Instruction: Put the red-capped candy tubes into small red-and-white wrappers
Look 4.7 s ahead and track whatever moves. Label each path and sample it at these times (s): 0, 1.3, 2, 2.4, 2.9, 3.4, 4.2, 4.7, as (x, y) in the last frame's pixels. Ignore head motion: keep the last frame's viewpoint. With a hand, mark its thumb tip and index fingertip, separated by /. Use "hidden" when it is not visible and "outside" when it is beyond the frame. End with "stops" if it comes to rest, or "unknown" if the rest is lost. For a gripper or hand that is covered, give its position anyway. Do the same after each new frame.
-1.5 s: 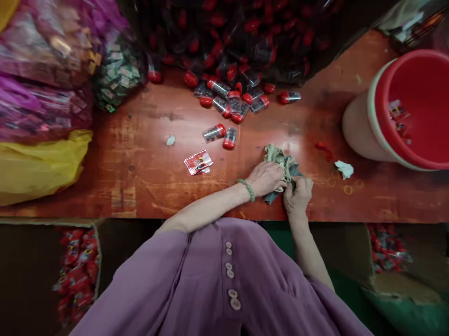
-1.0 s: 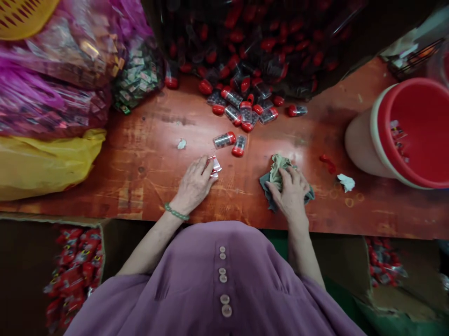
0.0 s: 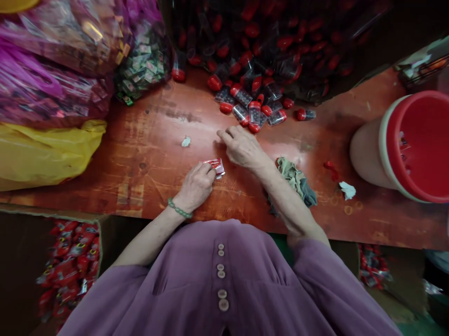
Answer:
red-capped candy tube: (227, 138) (237, 179) (237, 179) (234, 182) (231, 185) (232, 192) (226, 194) (226, 193)
red-and-white wrapper: (214, 167) (221, 180) (220, 180) (217, 183) (215, 184) (214, 190) (213, 196) (212, 195)
left hand: (212, 174)/(214, 176) (221, 183)/(219, 183) (218, 183)/(220, 183) (217, 185)/(215, 185) (216, 189)/(214, 187) (216, 194)/(215, 195) (216, 198)/(215, 199) (223, 197)/(217, 206)
right hand: (230, 143)/(218, 136) (237, 186)/(234, 173) (237, 185)/(232, 173) (235, 187)/(227, 175) (231, 190)/(222, 179) (229, 193)/(221, 187) (224, 197)/(212, 195) (223, 191)/(216, 191)

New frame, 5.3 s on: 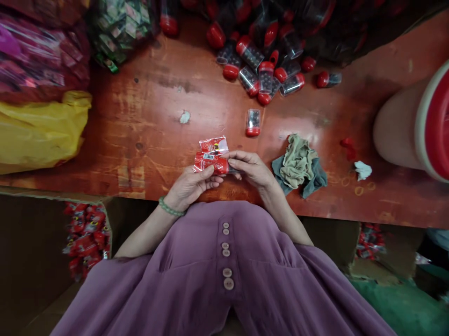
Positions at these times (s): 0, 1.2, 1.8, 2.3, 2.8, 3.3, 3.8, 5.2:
red-and-white wrapper: (208, 162) (209, 162) (212, 162) (212, 180) (212, 177) (217, 178) (214, 177) (216, 174)
left hand: (217, 166)/(218, 166) (223, 165)/(221, 166) (225, 165)/(224, 168) (222, 177)/(219, 180) (223, 176)/(218, 181) (226, 180)/(219, 186) (230, 179)/(225, 180) (229, 175)/(223, 179)
right hand: (228, 161)/(220, 159) (221, 167)/(219, 159) (224, 170)/(220, 158) (222, 180)/(215, 173) (227, 173)/(221, 170) (232, 175)/(227, 172) (227, 173)/(222, 170) (233, 166)/(232, 161)

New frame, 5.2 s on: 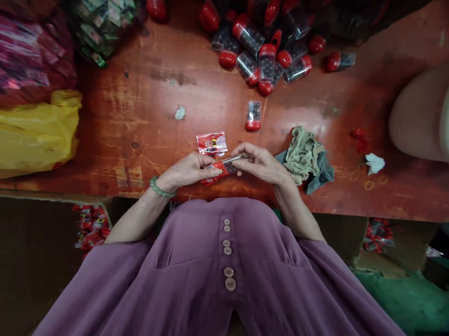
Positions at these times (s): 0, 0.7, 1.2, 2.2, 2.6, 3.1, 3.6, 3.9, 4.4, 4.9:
red-capped candy tube: (227, 166) (224, 175) (226, 171) hidden hidden hidden hidden hidden hidden hidden
red-capped candy tube: (253, 116) (253, 116) (253, 116) (253, 116) (253, 116) (253, 116) (254, 122) (258, 133) (249, 143) (242, 140)
red-and-white wrapper: (214, 173) (219, 176) (222, 177) hidden hidden hidden hidden hidden hidden hidden
left hand: (227, 174)/(221, 178) (230, 180)/(224, 185) (234, 167)/(233, 171) unknown
right hand: (231, 165)/(230, 158) (228, 179)/(228, 174) (221, 178)/(225, 155) (295, 160)/(295, 156) (299, 159)/(299, 167) (266, 123)/(266, 114) (243, 126)/(253, 106) (250, 132)/(257, 118) (258, 141)/(254, 134) (245, 140)/(248, 137)

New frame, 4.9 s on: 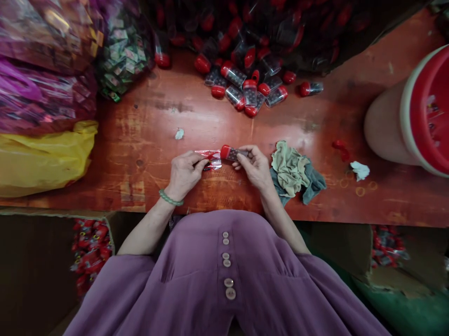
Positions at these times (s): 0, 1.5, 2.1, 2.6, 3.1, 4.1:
red-capped candy tube: (234, 154) (227, 177) (229, 184) (228, 189) (223, 174) (217, 169)
red-and-white wrapper: (208, 158) (212, 179) (213, 186) (214, 191) (200, 169) (195, 161)
left hand: (207, 160)/(208, 163) (215, 177)/(213, 178) (216, 181)/(218, 184) (219, 184)/(219, 188) (210, 176)/(212, 176) (211, 164)/(209, 163)
right hand: (236, 154)/(239, 152) (226, 182)/(214, 174) (228, 186)/(216, 179) (226, 193)/(214, 184) (219, 178)/(213, 165) (213, 175)/(210, 162)

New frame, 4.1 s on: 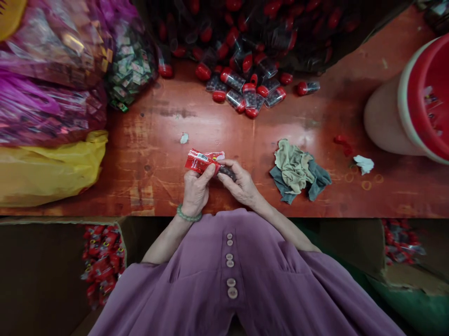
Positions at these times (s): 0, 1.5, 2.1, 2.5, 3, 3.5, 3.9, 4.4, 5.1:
red-capped candy tube: (222, 170) (228, 169) (225, 167) (225, 166) (220, 164) (215, 164) (215, 168) (215, 168) (212, 162)
red-and-white wrapper: (201, 162) (205, 156) (207, 152) (208, 150) (204, 151) (197, 157) (196, 160) (197, 158) (200, 159)
left hand: (217, 164)/(215, 164) (222, 161)/(220, 161) (222, 160)/(223, 159) (222, 160)/(222, 159) (217, 158)/(220, 158) (208, 158)/(212, 155) (208, 162)/(211, 158) (208, 159)/(211, 158) (211, 162)/(213, 165)
right hand: (219, 175)/(216, 163) (226, 176)/(224, 163) (229, 170)/(224, 169) (226, 168)/(222, 169) (222, 166)/(217, 166) (213, 170)/(214, 165) (212, 176)/(214, 172) (210, 175)/(213, 169) (210, 170)/(216, 164)

